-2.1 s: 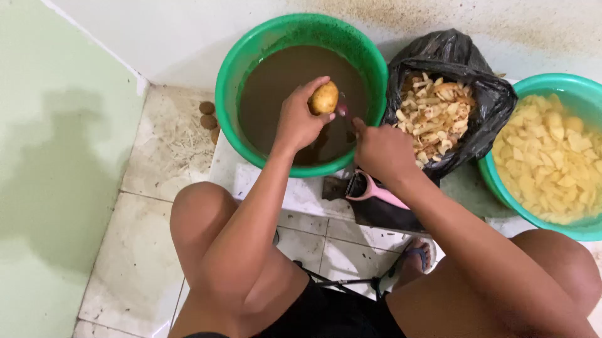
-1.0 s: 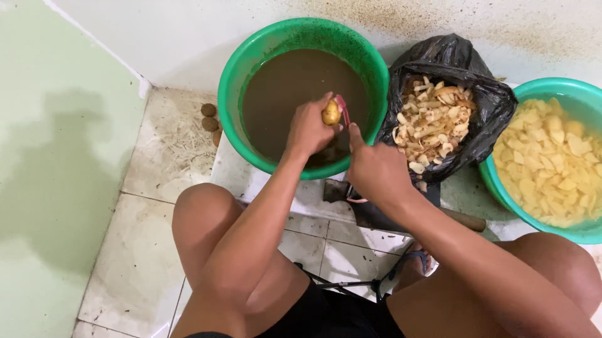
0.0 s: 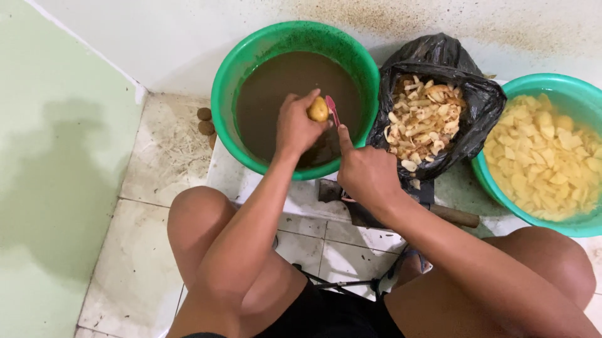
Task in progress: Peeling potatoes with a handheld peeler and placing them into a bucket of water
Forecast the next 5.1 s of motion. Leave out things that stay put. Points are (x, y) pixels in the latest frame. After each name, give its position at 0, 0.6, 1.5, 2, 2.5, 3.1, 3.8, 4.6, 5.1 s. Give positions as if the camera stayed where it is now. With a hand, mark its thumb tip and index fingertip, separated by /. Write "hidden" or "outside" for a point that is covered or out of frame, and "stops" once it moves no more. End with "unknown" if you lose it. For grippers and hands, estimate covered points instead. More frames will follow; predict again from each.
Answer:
dark pink toothbrush: (336, 117) (336, 123) (332, 124) (346, 118) (353, 105) (338, 110) (336, 116) (340, 102) (330, 112)
right hand: (351, 160)/(342, 128) (349, 173)/(343, 135) (348, 172)/(339, 136) (356, 142)/(350, 129) (366, 122)/(357, 114) (353, 155)/(346, 122) (351, 159)/(343, 128) (350, 135)/(345, 113) (345, 159)/(336, 126)

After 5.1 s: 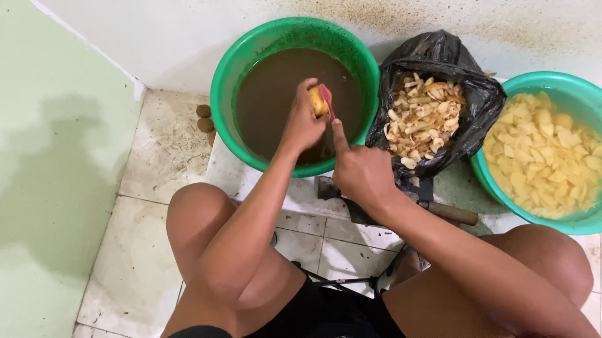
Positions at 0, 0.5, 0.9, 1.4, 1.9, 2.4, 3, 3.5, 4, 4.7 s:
small yellow potato: (318, 101) (300, 94) (314, 104) (325, 106) (311, 97) (317, 104) (309, 101) (320, 107) (322, 106) (317, 106)
dark pink toothbrush: (331, 110) (337, 126) (346, 102) (337, 109) (337, 112) (331, 108) (340, 120) (337, 108) (346, 105) (336, 112)
left hand: (329, 118)/(315, 79) (312, 110)/(295, 73) (323, 118)/(310, 84) (337, 121)/(326, 87) (328, 110)/(311, 80) (332, 119)/(317, 92) (315, 119)/(314, 80) (328, 122)/(322, 87) (323, 122)/(322, 84) (326, 120)/(320, 89)
right hand: (346, 156)/(336, 124) (347, 140)/(346, 134) (359, 128)/(352, 110) (353, 152)/(347, 121) (353, 158)/(345, 124) (350, 150)/(339, 123) (350, 136)/(345, 130) (350, 142)/(343, 118) (356, 130)/(349, 116) (348, 141)/(344, 123)

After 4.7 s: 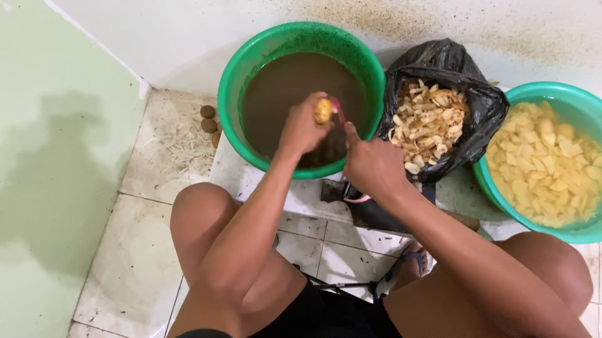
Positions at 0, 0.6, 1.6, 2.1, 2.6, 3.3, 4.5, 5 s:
dark pink toothbrush: (341, 117) (340, 114) (340, 119) (357, 104) (343, 115) (343, 114) (342, 115) (354, 114)
right hand: (353, 146)/(349, 129) (351, 146)/(346, 125) (355, 159)/(348, 131) (368, 129)/(364, 115) (354, 140)/(350, 125) (353, 145)/(349, 123) (355, 156)/(350, 129) (364, 140)/(361, 127)

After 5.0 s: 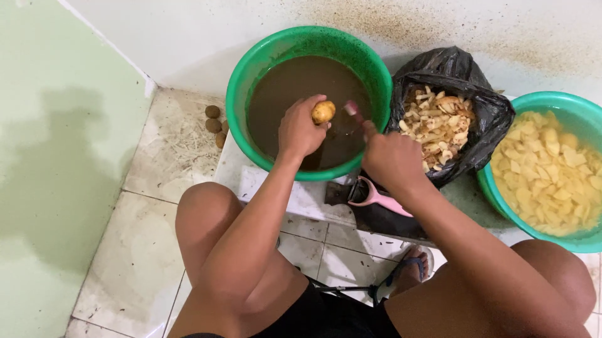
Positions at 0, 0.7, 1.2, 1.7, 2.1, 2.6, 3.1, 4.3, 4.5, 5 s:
small yellow potato: (323, 112) (334, 121) (330, 112) (337, 119) (326, 109) (324, 115) (333, 106) (334, 115) (337, 116) (330, 109)
dark pink toothbrush: (358, 117) (349, 124) (352, 130) (355, 122) (348, 121) (343, 130) (354, 112) (355, 116) (354, 114) (356, 109)
left hand: (330, 125)/(324, 98) (339, 131)/(339, 108) (336, 122)/(330, 94) (342, 134)/(341, 104) (338, 121)/(328, 96) (337, 121)/(329, 101) (342, 123)/(337, 88) (343, 133)/(341, 99) (346, 133)/(344, 100) (338, 126)/(339, 94)
right hand: (368, 143)/(365, 130) (358, 168)/(354, 136) (365, 140)/(358, 134) (364, 149)/(364, 132) (363, 164)/(357, 131) (355, 170)/(350, 143) (363, 144)/(361, 125) (364, 143)/(359, 127) (363, 144)/(361, 127) (367, 135)/(360, 119)

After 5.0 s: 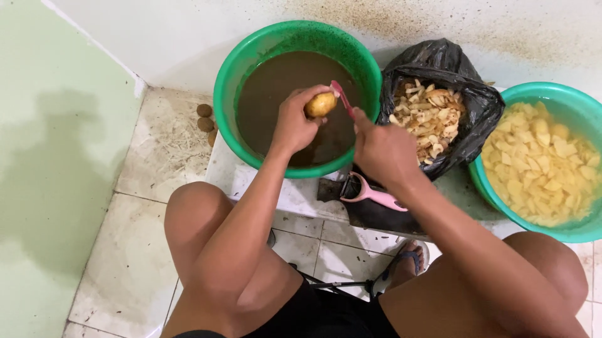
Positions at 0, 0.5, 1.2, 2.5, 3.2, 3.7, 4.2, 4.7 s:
small yellow potato: (321, 104) (318, 103) (325, 107) (307, 93) (317, 99) (317, 93) (330, 105) (332, 106)
dark pink toothbrush: (347, 104) (341, 110) (345, 111) (338, 127) (338, 113) (337, 134) (347, 105) (347, 103)
left hand: (330, 122)/(330, 89) (327, 116)/(321, 89) (332, 125)/(331, 97) (324, 105)/(298, 71) (329, 117)/(316, 83) (323, 110)/(319, 69) (333, 121)/(335, 83) (337, 120)/(335, 89)
right hand: (359, 130)/(352, 114) (353, 140)/(347, 122) (355, 143)/(350, 121) (352, 142)/(343, 133) (347, 144)/(344, 126) (350, 145)/(342, 137) (356, 137)/(353, 116) (354, 134)/(354, 115)

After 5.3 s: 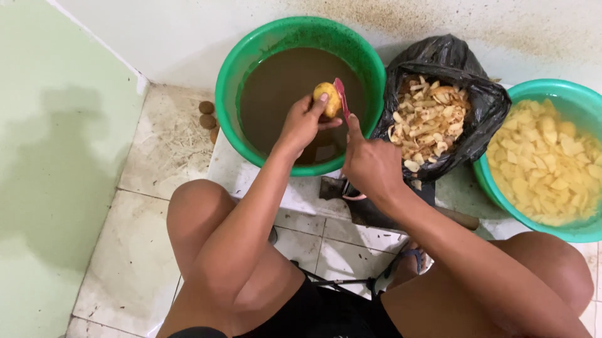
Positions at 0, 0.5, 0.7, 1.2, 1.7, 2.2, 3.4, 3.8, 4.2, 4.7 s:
small yellow potato: (326, 99) (326, 93) (314, 87) (328, 101) (325, 99) (321, 97) (334, 109) (326, 104) (332, 104) (330, 111)
dark pink toothbrush: (345, 104) (331, 125) (345, 112) (349, 112) (349, 111) (345, 114) (348, 108) (344, 110) (349, 106) (345, 113)
left hand: (325, 94)/(327, 95) (331, 93)/(319, 79) (323, 95)/(304, 60) (339, 119)/(332, 82) (325, 113)/(337, 85) (332, 104)/(327, 82) (342, 126)/(337, 86) (333, 123)/(329, 79) (338, 124)/(337, 87) (338, 131)/(333, 95)
right hand: (351, 141)/(351, 116) (338, 152)/(336, 135) (357, 139)/(356, 118) (357, 147)/(353, 126) (359, 140)/(355, 121) (355, 144)/(351, 128) (358, 149)/(352, 120) (353, 156)/(349, 126) (358, 149)/(355, 120) (353, 152)/(351, 124)

